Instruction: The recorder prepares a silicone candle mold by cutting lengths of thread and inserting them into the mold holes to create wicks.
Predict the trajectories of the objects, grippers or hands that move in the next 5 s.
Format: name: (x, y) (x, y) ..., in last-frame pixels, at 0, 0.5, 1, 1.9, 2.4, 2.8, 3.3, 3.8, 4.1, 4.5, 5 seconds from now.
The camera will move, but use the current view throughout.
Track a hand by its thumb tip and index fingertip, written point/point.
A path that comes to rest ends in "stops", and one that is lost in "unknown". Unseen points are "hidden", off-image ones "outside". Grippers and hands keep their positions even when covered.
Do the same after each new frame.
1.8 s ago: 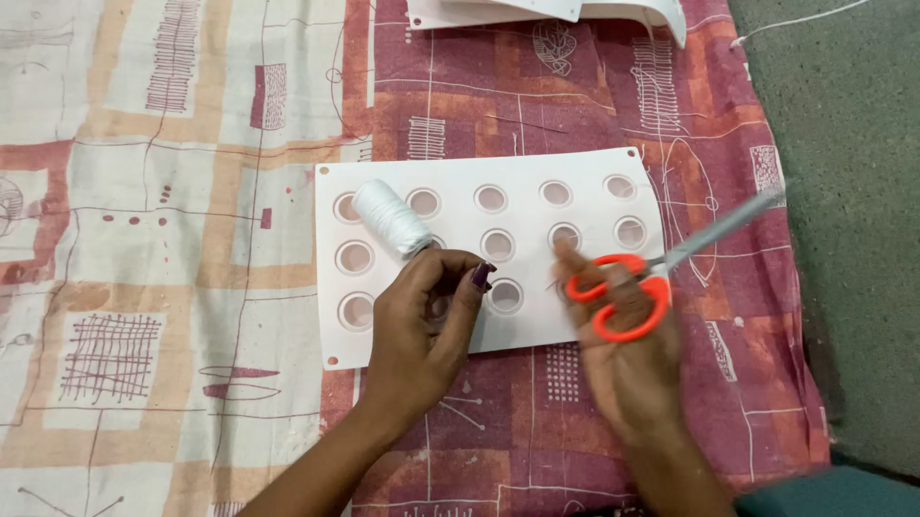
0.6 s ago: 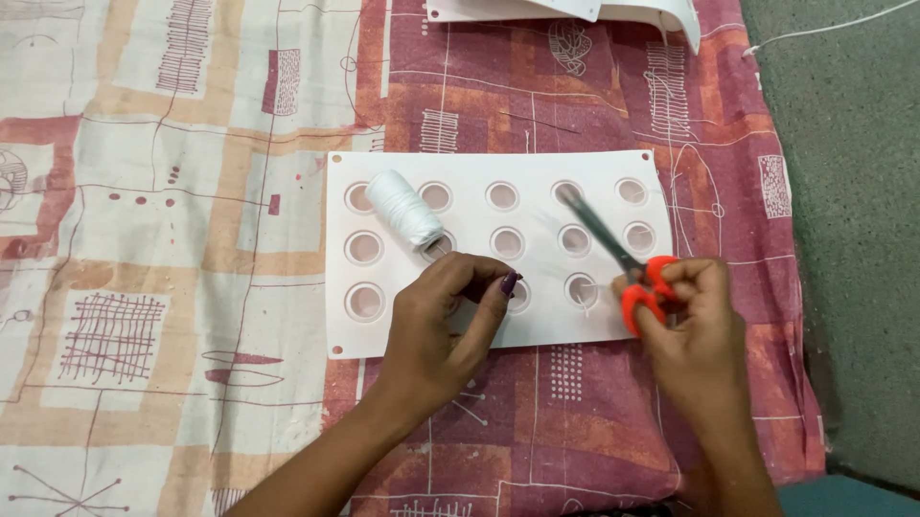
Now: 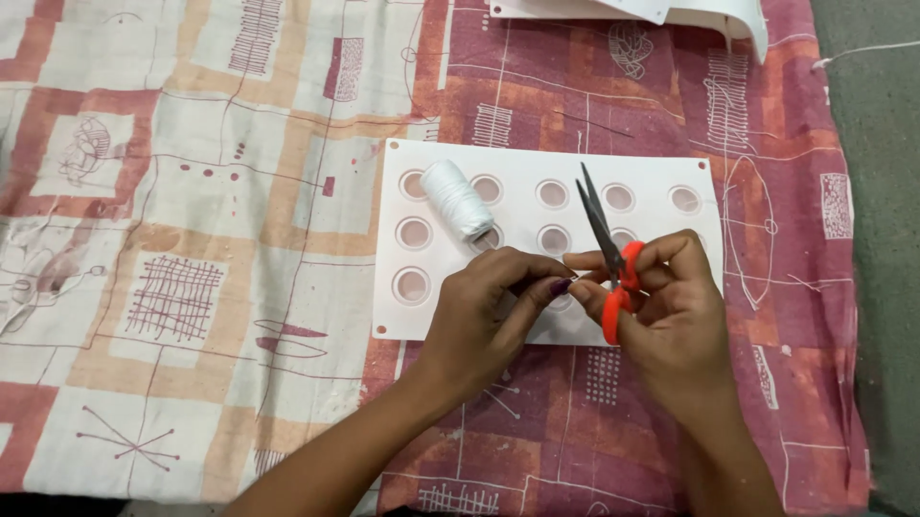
orange-handled scissors: (617, 269) (632, 211) (614, 172) (656, 343) (630, 332) (628, 330) (628, 329) (619, 339) (618, 341) (618, 315) (603, 283)
left hand: (557, 285)/(559, 272) (537, 272)/(555, 257) (520, 276)/(557, 245) (511, 274)/(547, 222) (509, 278)/(552, 230) (510, 276)/(551, 231) (502, 284)/(551, 235) (506, 285)/(552, 238) (507, 282)/(552, 236) (499, 287)/(544, 238) (500, 290)/(539, 237)
right hand: (591, 285)/(634, 266) (586, 244)/(624, 224) (582, 204)/(613, 185) (644, 388)/(686, 385) (629, 372)/(677, 380) (619, 363)/(655, 379) (619, 368)/(650, 378) (629, 389)/(638, 384) (623, 410)/(637, 379) (635, 378)/(631, 348) (616, 327)/(647, 307)

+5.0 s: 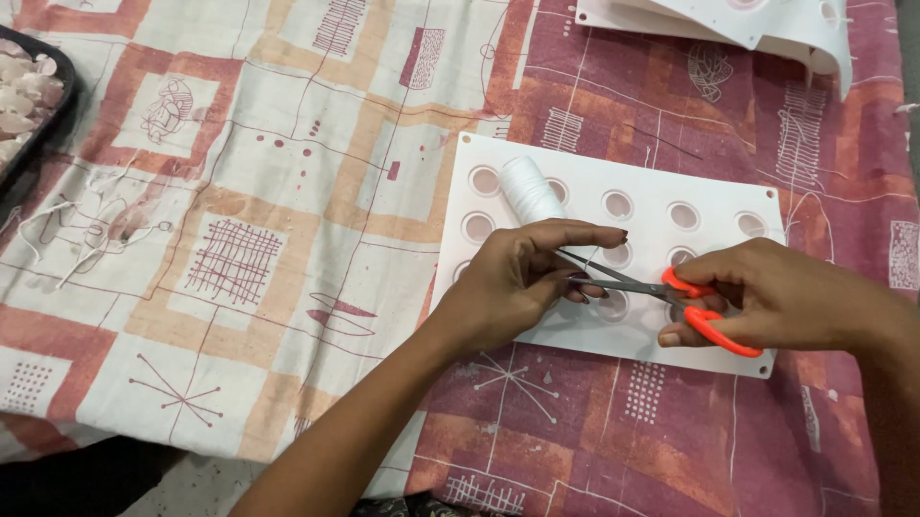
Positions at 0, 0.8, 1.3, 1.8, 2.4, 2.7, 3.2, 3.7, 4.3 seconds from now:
orange-handled scissors: (667, 293) (659, 283) (697, 279) (691, 175) (724, 191) (740, 260) (683, 291) (637, 273) (597, 263)
short white thread piece: hidden hidden (589, 252) (612, 242) hidden hidden hidden hidden hidden
left hand: (566, 284)/(615, 236) (562, 288)/(617, 237) (571, 284)/(616, 225) (569, 288)/(625, 238) (583, 287)/(605, 212) (583, 297)/(595, 251) (547, 288)/(541, 248) (538, 289)/(528, 259) (527, 291)/(520, 266)
right hand: (677, 339)/(712, 323) (659, 320)/(705, 313) (701, 314)/(714, 301) (641, 210)/(626, 211) (691, 227)/(697, 215) (744, 289)/(754, 276) (712, 339)/(736, 309) (664, 313)/(715, 263) (629, 294)/(670, 267)

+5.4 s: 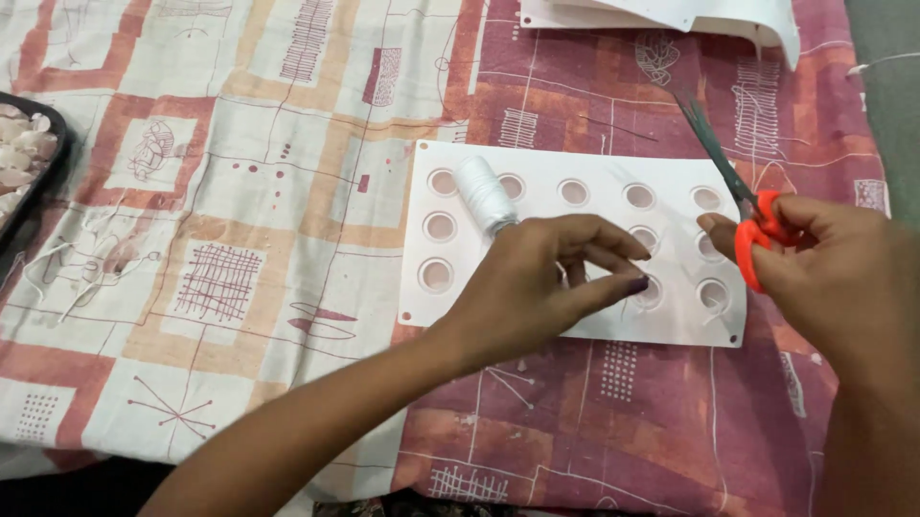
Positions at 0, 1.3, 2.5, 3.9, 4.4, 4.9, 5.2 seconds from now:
orange-handled scissors: (747, 204) (682, 236) (628, 260) (544, 282) (546, 281) (832, 217) (882, 240)
white thread spool: (484, 195) (484, 195) (516, 220) (526, 205) stops
left hand: (640, 288)/(636, 259) (468, 250)/(453, 247) (451, 317)/(446, 271) (459, 336)/(450, 262) (455, 338)/(448, 265) (645, 244)/(675, 195) (618, 210)/(649, 172)
right hand: (713, 235)/(752, 231) (661, 253)/(697, 247) (667, 285)/(679, 248) (584, 298)/(598, 266) (593, 292)/(611, 271) (817, 258)/(857, 267) (857, 280)/(885, 279)

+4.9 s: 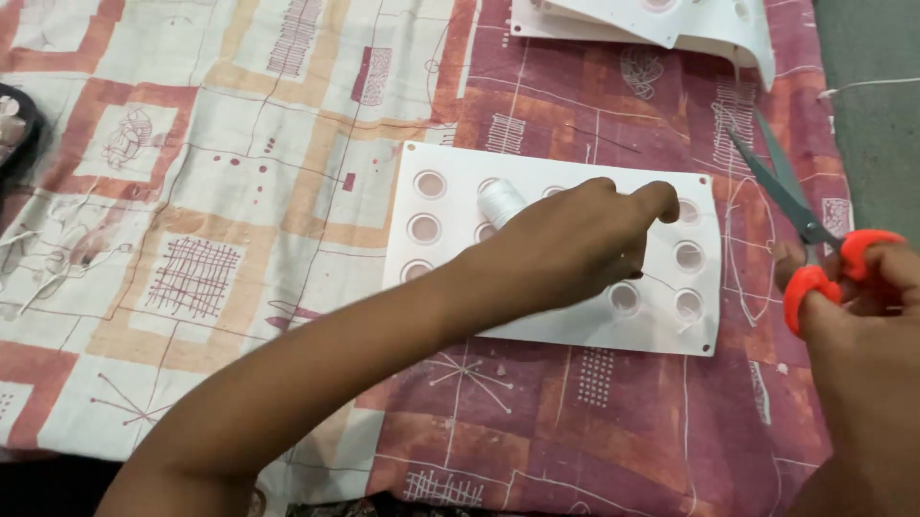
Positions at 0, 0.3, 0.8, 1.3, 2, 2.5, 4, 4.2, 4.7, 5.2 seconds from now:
orange-handled scissors: (814, 237) (859, 261) (792, 270) (677, 279) (626, 263) (600, 243) (583, 260) (583, 263) (579, 265) (878, 271)
white thread spool: (505, 205) (505, 205) (505, 205) (505, 205) (561, 204) (604, 156) (668, 122) stops
left hand: (636, 256)/(667, 209) (610, 221)/(642, 185) (522, 308)/(491, 279) (498, 287)/(484, 289) (499, 271)/(487, 260) (503, 277)/(491, 271) (495, 289)/(483, 282) (494, 288)/(482, 282) (492, 290)/(482, 286) (589, 305)/(585, 297)
right hand: (798, 276)/(835, 286) (835, 299)/(861, 299) (779, 298)/(807, 300) (701, 310)/(725, 281) (660, 290)/(693, 251) (632, 276)/(659, 241) (626, 284)/(661, 267) (623, 285)/(654, 269) (620, 284)/(651, 273) (867, 322)/(903, 317)

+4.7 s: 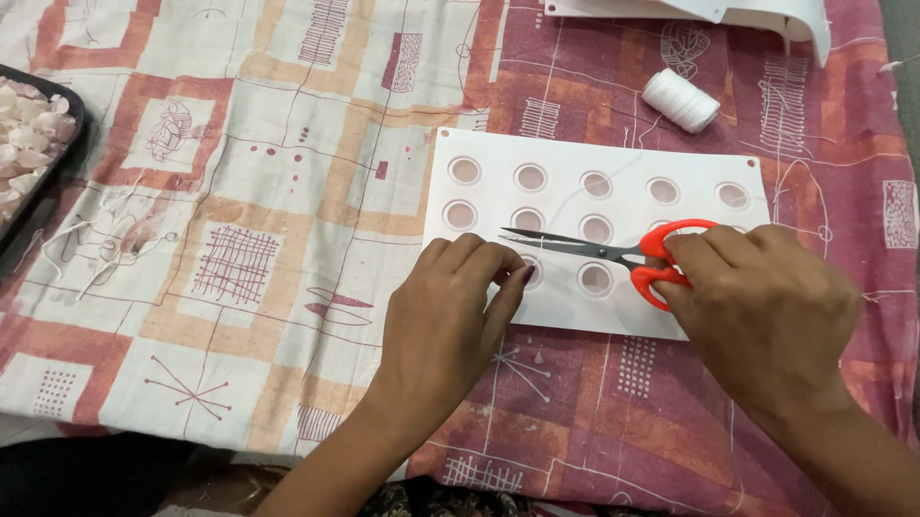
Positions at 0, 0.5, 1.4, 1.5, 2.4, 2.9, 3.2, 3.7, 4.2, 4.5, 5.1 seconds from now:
orange-handled scissors: (609, 253) (918, 257) (916, 324) (896, 331) (710, 317) (694, 306) (666, 268) (650, 251) (650, 255) (751, 250) (877, 296)
left hand: (523, 277)/(513, 273) (625, 290)/(620, 283) (615, 255)/(596, 208) (604, 266)/(583, 225) (581, 242)/(578, 200) (571, 238)/(566, 194) (573, 238)/(543, 173) (571, 242)/(540, 173) (572, 248)/(541, 177) (574, 247)/(535, 177) (684, 247)/(718, 186)
right hand: (652, 272)/(685, 260) (906, 310)/outside (887, 338)/(915, 364) (868, 350)/(876, 358) (774, 331)/(727, 405) (731, 340)/(744, 366) (697, 299)/(716, 333) (666, 244)/(693, 313) (662, 254)/(687, 307) (753, 278)/(779, 322) (887, 331)/(876, 384)

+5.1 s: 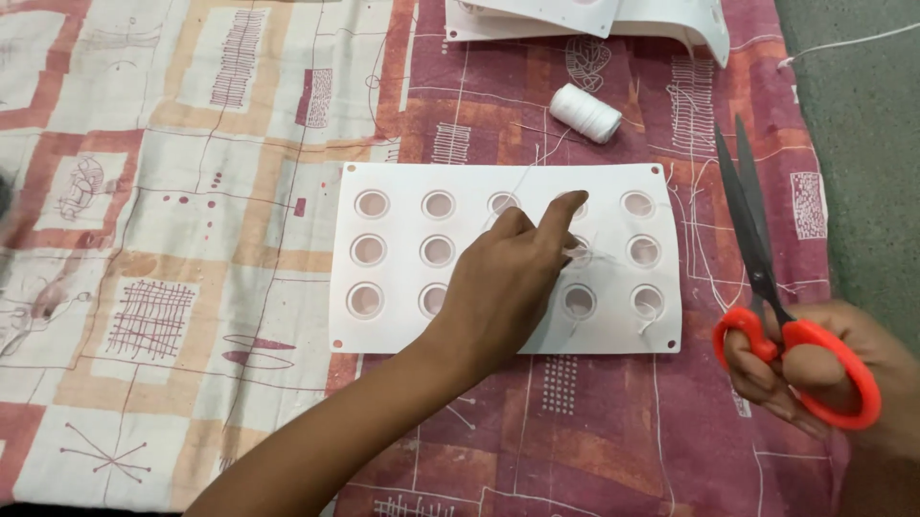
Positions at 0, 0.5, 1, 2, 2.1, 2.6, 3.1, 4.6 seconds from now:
orange-handled scissors: (762, 287) (754, 288) (633, 280) (573, 227) (573, 228) (573, 229) (713, 227) (800, 286)
left hand: (558, 256)/(576, 195) (498, 236)/(482, 207) (489, 219)/(474, 215) (484, 217)/(473, 216) (484, 217)/(473, 215) (488, 219)/(476, 217) (539, 259)/(531, 249) (517, 175)/(510, 174)
right hand: (771, 321)/(768, 375) (765, 354)/(755, 369) (639, 306)/(652, 343) (585, 211)/(612, 285) (588, 211)/(611, 281) (575, 221)/(613, 281) (742, 265)/(749, 322) (802, 332)/(800, 364)

